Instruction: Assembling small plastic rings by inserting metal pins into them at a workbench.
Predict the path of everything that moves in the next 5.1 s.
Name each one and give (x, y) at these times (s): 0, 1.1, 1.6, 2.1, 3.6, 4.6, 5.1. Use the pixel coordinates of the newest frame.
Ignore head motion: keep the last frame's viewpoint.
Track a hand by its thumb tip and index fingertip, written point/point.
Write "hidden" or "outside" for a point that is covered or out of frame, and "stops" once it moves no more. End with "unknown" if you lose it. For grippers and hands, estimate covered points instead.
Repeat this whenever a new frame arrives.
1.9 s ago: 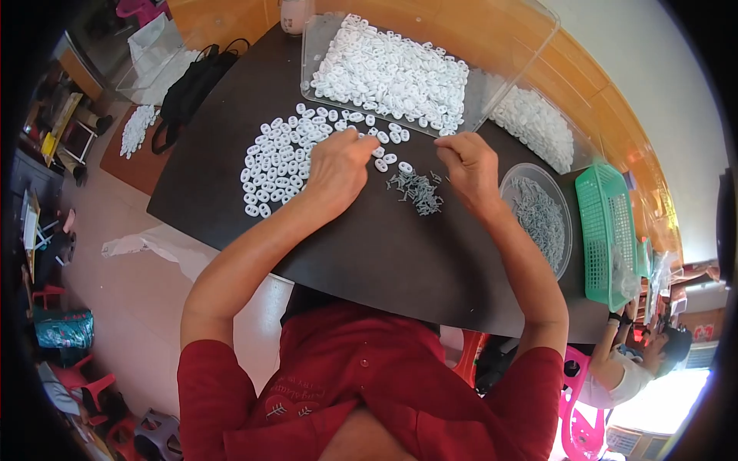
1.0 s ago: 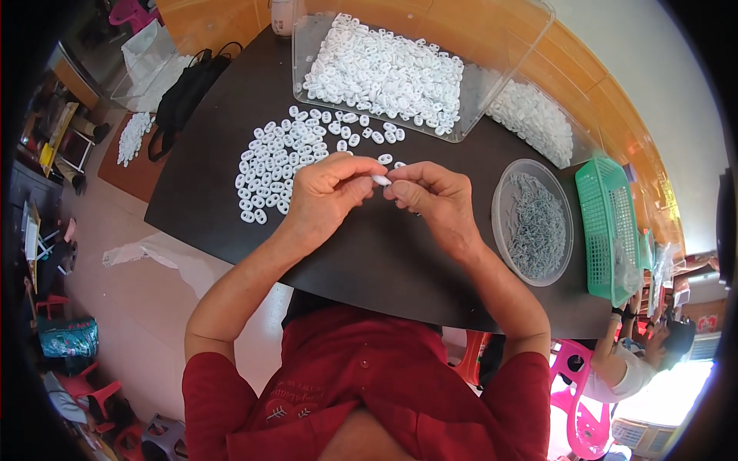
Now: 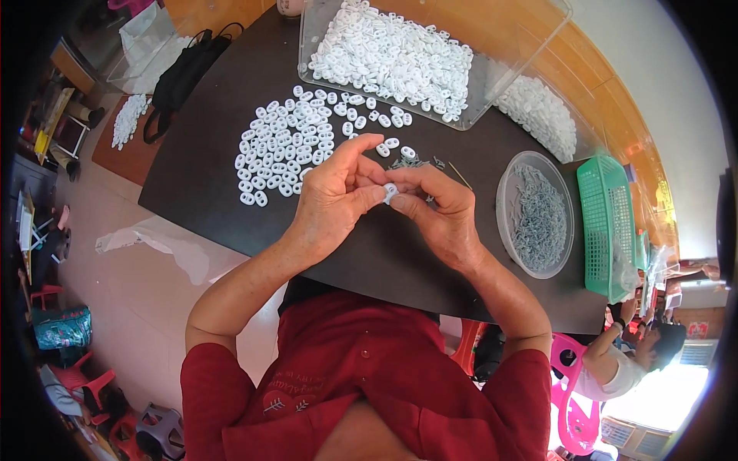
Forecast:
white oval plastic ring assembly: (390, 192) (602, 61) hidden hidden hidden hidden hidden
left hand: (382, 190)/(384, 142) (325, 127)/(328, 117) (368, 118)/(370, 118) (371, 111)/(372, 111) (367, 211)/(366, 209) stops
right hand: (396, 198)/(392, 177) (602, 59)/(606, 59) (586, 85)/(589, 80) (548, 136)/(548, 127) (419, 177)/(412, 169) (395, 209)/(390, 200) (380, 214)/(381, 202)

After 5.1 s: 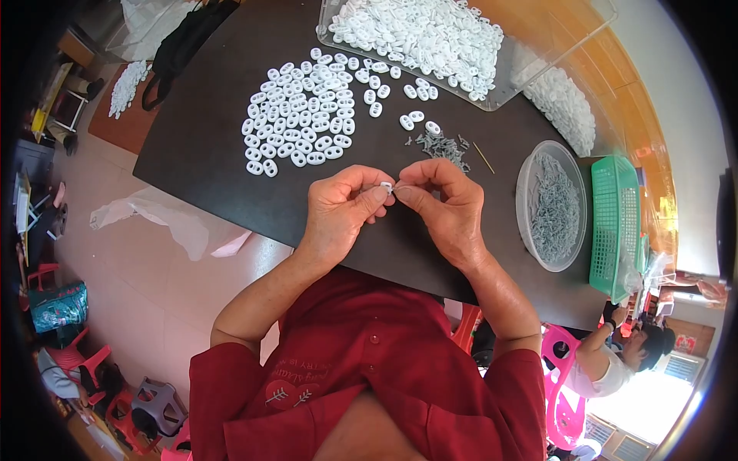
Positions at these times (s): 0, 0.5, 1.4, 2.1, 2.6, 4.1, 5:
white oval two-hole plastic ring: (375, 109) (375, 109) (375, 109) (375, 109) (375, 109) (403, 179) (394, 185)
right hand: (402, 191)/(404, 178) (399, 192)/(403, 180) (397, 189)/(396, 178) (391, 186)/(392, 187) (398, 110)/(401, 106) (411, 180)/(404, 169) (407, 188)/(398, 178)

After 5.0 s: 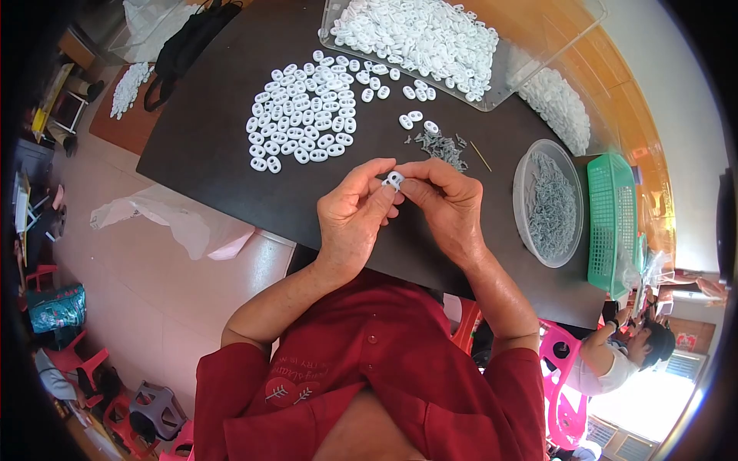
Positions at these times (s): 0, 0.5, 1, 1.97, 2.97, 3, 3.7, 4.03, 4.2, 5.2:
white oval two-hole plastic ring: (394, 180) (399, 180) (404, 181) (406, 184) (402, 186) (402, 186) (405, 195) (404, 202) (403, 202) (600, 77)
left hand: (391, 188)/(392, 164) (390, 188)/(394, 164) (387, 184)/(397, 168) (394, 188)/(402, 168) (392, 188)/(400, 172) (391, 187)/(399, 171) (391, 200)/(401, 182) (390, 205)/(399, 191) (390, 203)/(398, 193) (376, 180)/(382, 164)
right hand: (407, 184)/(398, 174) (401, 200)/(399, 170) (404, 195)/(408, 168) (405, 197)/(412, 170) (399, 199)/(409, 177) (398, 200)/(408, 177) (398, 207)/(412, 186) (399, 207)/(411, 190) (398, 207)/(411, 192) (600, 78)/(605, 73)

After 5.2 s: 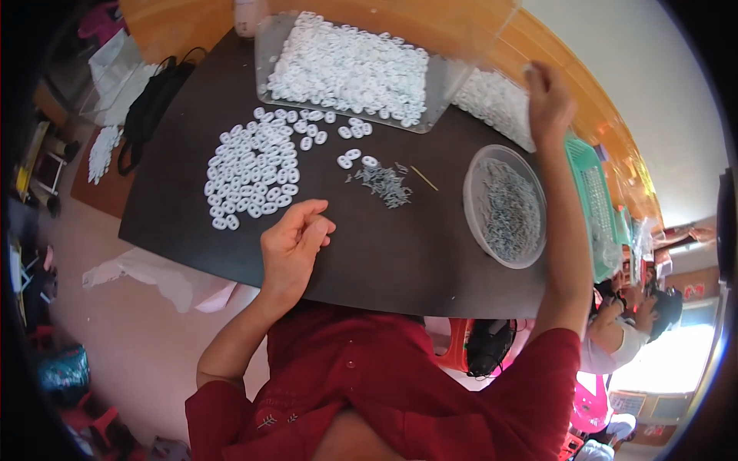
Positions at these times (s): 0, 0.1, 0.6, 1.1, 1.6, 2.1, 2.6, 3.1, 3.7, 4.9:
small grey pin: hidden hidden hidden hidden hidden hidden (362, 184) (357, 185) (354, 196) (404, 203)
left hand: (322, 222)/(326, 206) (318, 212)/(322, 196) (345, 188)/(342, 183) (345, 182)/(343, 179) (340, 174)/(335, 170) (340, 175)/(346, 172) (355, 187)/(358, 180) (353, 187)/(357, 178) (349, 189)/(348, 198) (298, 141)/(298, 141)
right hand: (531, 70)/(536, 64) (548, 69)/(554, 65) (618, 310)/(598, 298) outside outside outside (379, 190)/(375, 181) (364, 187)/(359, 191) (361, 191)/(358, 196) (412, 199)/(410, 199)

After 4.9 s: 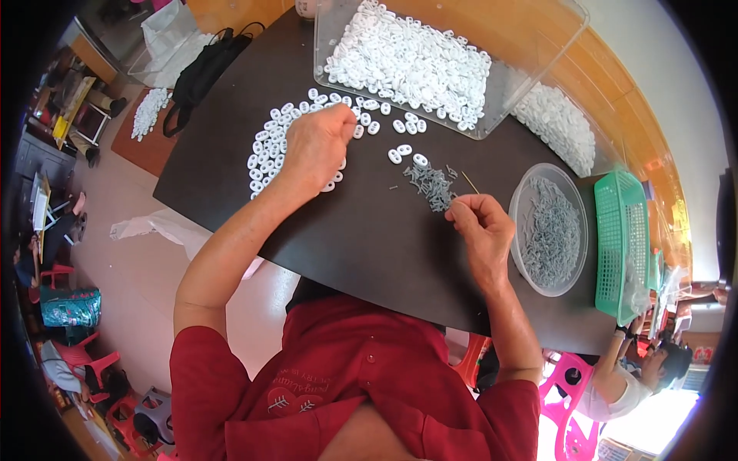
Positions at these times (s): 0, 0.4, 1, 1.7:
left hand: (350, 127)/(350, 128) (359, 98)/(371, 97) (362, 102)/(369, 104) (363, 111)/(366, 112)

